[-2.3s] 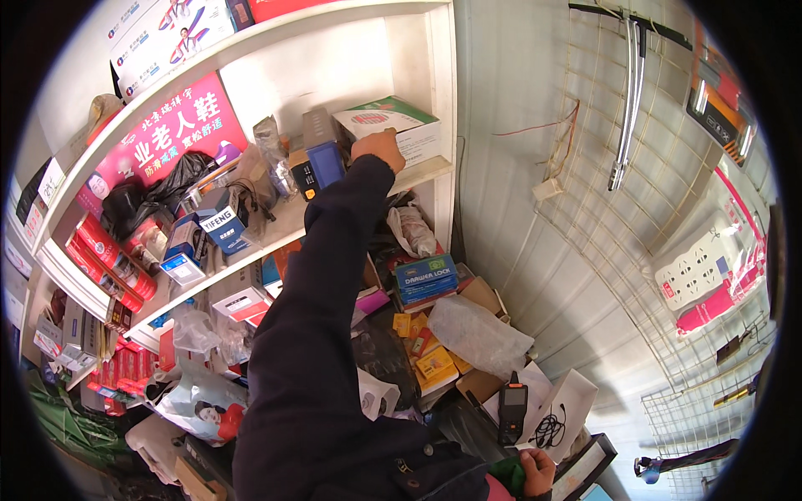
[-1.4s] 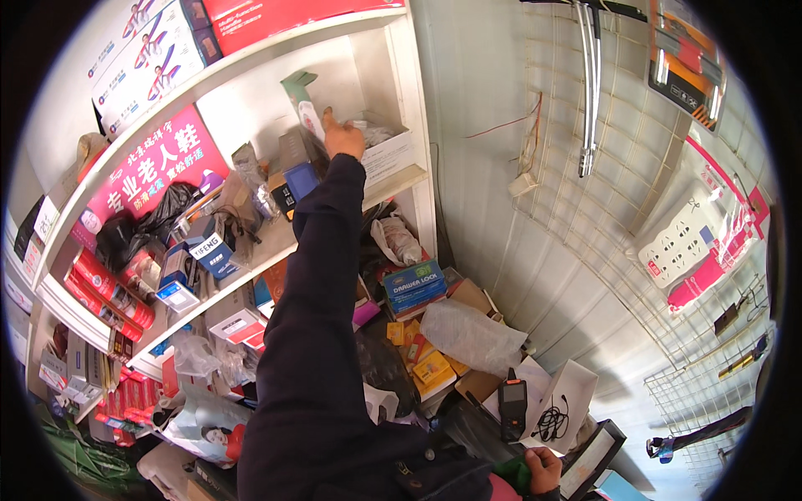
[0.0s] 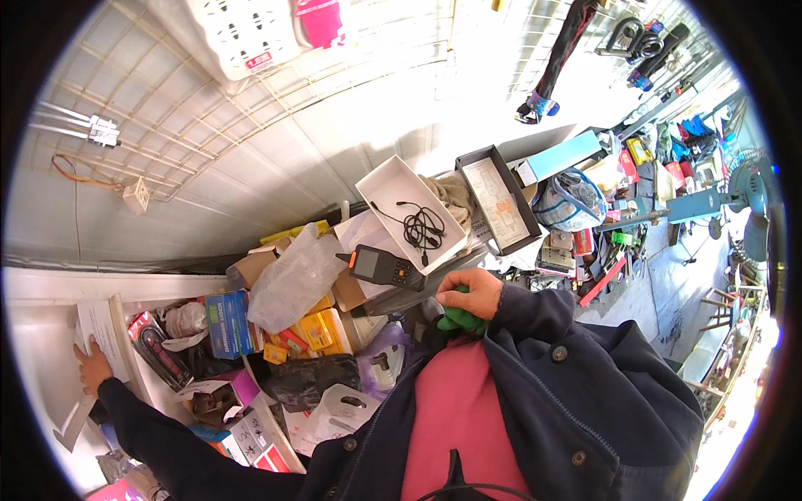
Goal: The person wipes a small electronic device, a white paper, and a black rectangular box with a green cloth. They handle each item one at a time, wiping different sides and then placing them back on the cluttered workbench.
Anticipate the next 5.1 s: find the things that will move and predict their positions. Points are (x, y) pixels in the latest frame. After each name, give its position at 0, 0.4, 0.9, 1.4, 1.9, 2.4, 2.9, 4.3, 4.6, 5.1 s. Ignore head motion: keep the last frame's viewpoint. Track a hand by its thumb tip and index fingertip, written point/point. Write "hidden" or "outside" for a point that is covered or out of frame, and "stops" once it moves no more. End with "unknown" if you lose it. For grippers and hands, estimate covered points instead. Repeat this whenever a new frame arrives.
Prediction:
green cloth: (461, 319) (482, 309) (542, 311) (567, 308) (573, 309) (574, 313) (575, 317) (576, 286) (575, 306) (567, 347)
small clear plastic bag: (500, 205) (500, 205) hidden hidden hidden hidden hidden (420, 205) (563, 255) (577, 313)
left hand: (88, 336)/(75, 351) (276, 251)/(270, 238) (496, 213)/(493, 198) (484, 210)/(481, 204) (488, 215)/(485, 209) (491, 222)/(489, 208) (495, 218)/(492, 211) (425, 205)/(424, 203) (557, 250)/(557, 249) (584, 289)/(576, 298)
right hand: (440, 299)/(441, 298) (475, 285)/(474, 286) (552, 283)/(543, 289) (577, 284)/(568, 291) (579, 283)/(571, 291) (580, 287)/(573, 294) (582, 291)/(575, 299) (585, 265)/(580, 256) (582, 281)/(568, 278) (578, 331)/(568, 332)

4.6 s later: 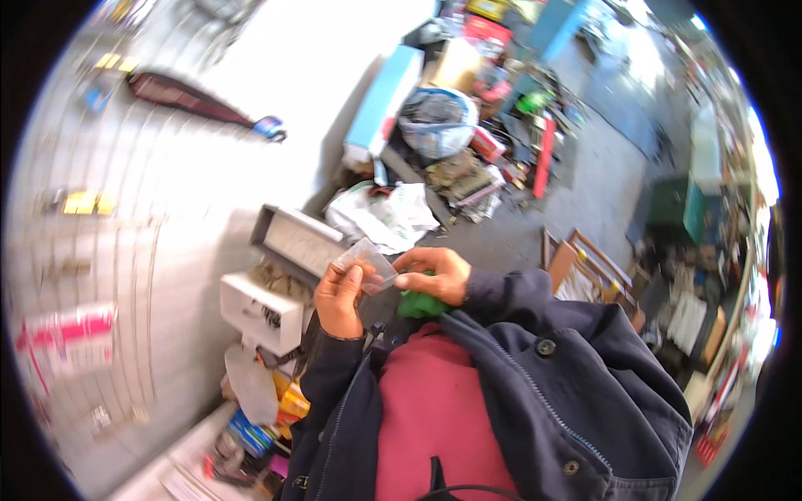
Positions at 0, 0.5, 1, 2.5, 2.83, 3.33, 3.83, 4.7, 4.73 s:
green cloth: (420, 303) (466, 327) (521, 327) (461, 228) (330, 223) (308, 221) (329, 245) (342, 251) (338, 251)
black rectangular box: (298, 244) (298, 244) (298, 244) (298, 244) (298, 244) (310, 230) stops
small clear plastic bag: (366, 267) (452, 288) hidden hidden hidden hidden hidden hidden hidden
left hand: (352, 270)/(356, 265) (437, 262)/(440, 274) (456, 285)/(455, 290) (358, 297)/(353, 290) (345, 287)/(343, 285) (349, 267)/(355, 267) (352, 262)/(340, 255) (358, 260)/(339, 254) (359, 260)/(340, 253)
right hand: (404, 277)/(400, 274) (466, 305)/(462, 306) (546, 315)/(542, 315) (469, 177)/(452, 189) (310, 181)/(307, 188) (300, 239)/(291, 213) (322, 249)/(315, 234) (332, 252)/(327, 241) (327, 249)/(322, 238)

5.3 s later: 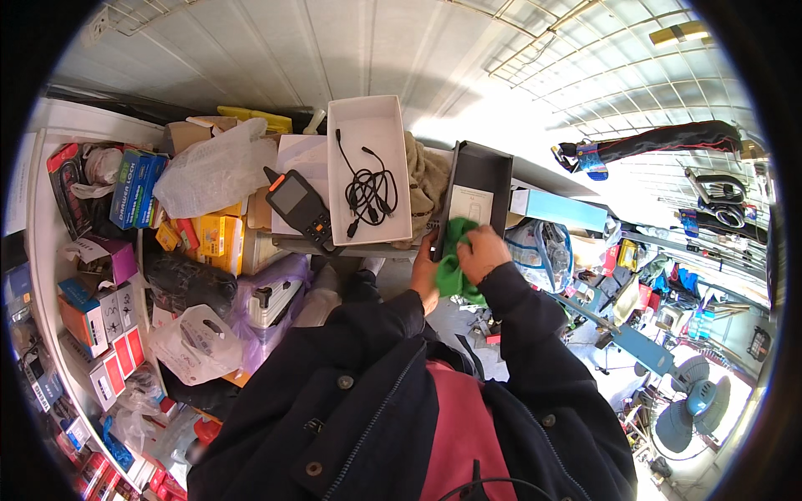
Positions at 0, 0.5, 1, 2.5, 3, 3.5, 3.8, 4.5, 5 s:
green cloth: (456, 261) (465, 277) (470, 249) (477, 359) (490, 343) (507, 332) (531, 344) (525, 383) (549, 417)
white paper instruction leaflet: (471, 207) (471, 207) (471, 207) (440, 227) (508, 177) (521, 274) (528, 306) (529, 353) (573, 367)
left hand: (456, 257)/(441, 231) (453, 257)/(441, 229) (451, 257)/(442, 229) (445, 197)/(465, 169) (467, 170)/(469, 152) (467, 315)/(490, 293) (485, 355)/(513, 326) (529, 357)/(547, 345) (537, 384)/(556, 382)
right hand: (460, 240)/(469, 239) (467, 249)/(481, 254) (478, 228)/(480, 227) (514, 361)/(496, 341) (520, 339)/(507, 316) (521, 323)/(527, 296) (530, 340)/(548, 317) (519, 389)/(541, 367) (536, 423)/(553, 418)

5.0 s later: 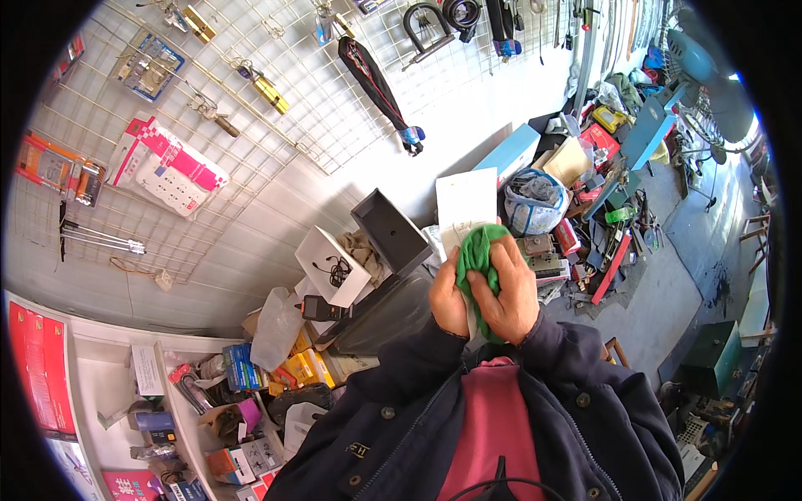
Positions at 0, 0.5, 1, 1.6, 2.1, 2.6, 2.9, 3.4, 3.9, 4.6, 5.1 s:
green cloth: (477, 261) (463, 256) (466, 237) (503, 213) (453, 273) (455, 260) (457, 243) (457, 244) (441, 241) (492, 237) (463, 279)
white paper instruction leaflet: (466, 219) (445, 214) (441, 224) (457, 242) (443, 248) (448, 260) (459, 289) (460, 296) (461, 305) (446, 281) (425, 266)
left hand: (447, 255)/(473, 241) (436, 247)/(456, 231) (429, 241)/(449, 222) (439, 251)/(458, 231) (411, 237)/(436, 213) (424, 233)/(445, 210) (422, 234)/(445, 207) (442, 261)/(453, 234) (444, 271)/(446, 233) (431, 268)/(428, 216) (415, 265)/(412, 210)
right hand: (475, 275)/(485, 258) (461, 267)/(471, 251) (465, 238)/(476, 220) (500, 215)/(513, 205) (448, 280)/(458, 263) (443, 267)/(456, 254) (457, 241)/(466, 227) (455, 241)/(464, 227) (446, 250)/(453, 234) (487, 228)/(495, 217) (461, 289)/(466, 273)

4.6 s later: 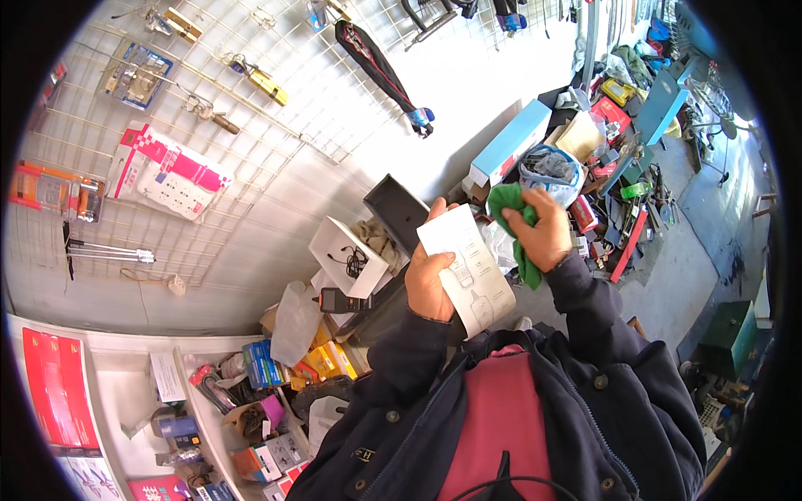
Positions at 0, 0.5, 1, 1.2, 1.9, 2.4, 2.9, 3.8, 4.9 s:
green cloth: (513, 220) (485, 267) (449, 234) (451, 277) (506, 314) (519, 271) (475, 256) (470, 279) (436, 233)
white paper instruction leaflet: (467, 269) (445, 255) (447, 245) (427, 231) (437, 266) (439, 258) (444, 241) (425, 222) (404, 195)
left hand: (451, 257)/(445, 202) (434, 254)/(427, 196) (420, 216)/(430, 185) (392, 216)/(410, 184) (383, 212)/(402, 176) (433, 262)/(445, 233) (427, 240)/(450, 222) (396, 217)/(436, 199) (391, 214)/(434, 197)
right hand: (507, 212)/(515, 199) (483, 277)/(488, 260) (441, 246)/(455, 232) (448, 295)/(458, 277) (475, 296)/(469, 292) (505, 248)/(501, 243) (471, 259)/(480, 241) (465, 298)/(470, 281) (436, 253)/(439, 230)

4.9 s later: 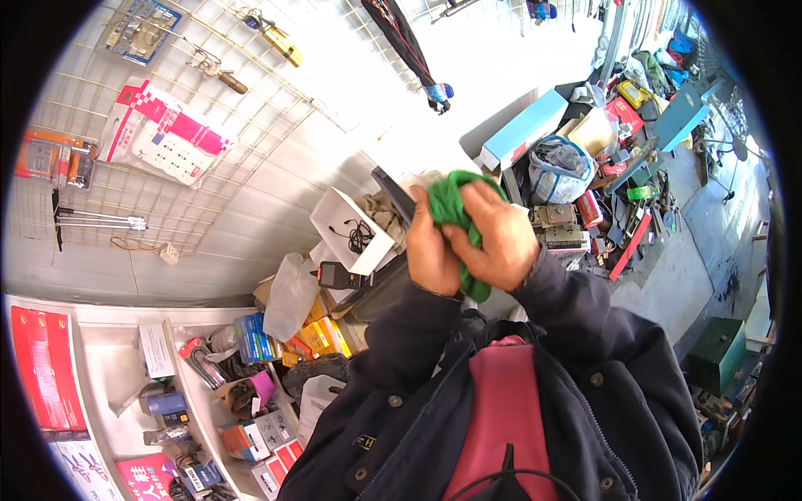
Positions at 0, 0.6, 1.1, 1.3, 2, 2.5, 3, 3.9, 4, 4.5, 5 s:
green cloth: (459, 213) (524, 273) (503, 297) (532, 235) (488, 270) (465, 253) (512, 249) (526, 293) (526, 296) (480, 296) (521, 239)
white paper instruction leaflet: (426, 169) (432, 192) (448, 214) (442, 223) (440, 216) (435, 193) (439, 214) (484, 261) (486, 259) (454, 251) (478, 266)
left hand: (411, 189)/(457, 175) (396, 187)/(439, 165) (435, 217)/(457, 190) (434, 220)/(454, 194) (416, 216)/(443, 195) (423, 212)/(459, 194) (413, 219)/(445, 190) (471, 263)/(458, 232) (470, 264)/(441, 226) (435, 246)/(465, 226) (453, 249)/(479, 234)
right hand: (457, 234)/(463, 210) (504, 230)/(496, 231) (489, 250)/(482, 255) (522, 210)/(515, 199) (481, 273)/(488, 258) (453, 258)/(464, 237) (500, 239)/(510, 227) (500, 269)/(501, 254) (500, 274)/(505, 259) (477, 312)/(481, 288) (512, 229)/(518, 214)

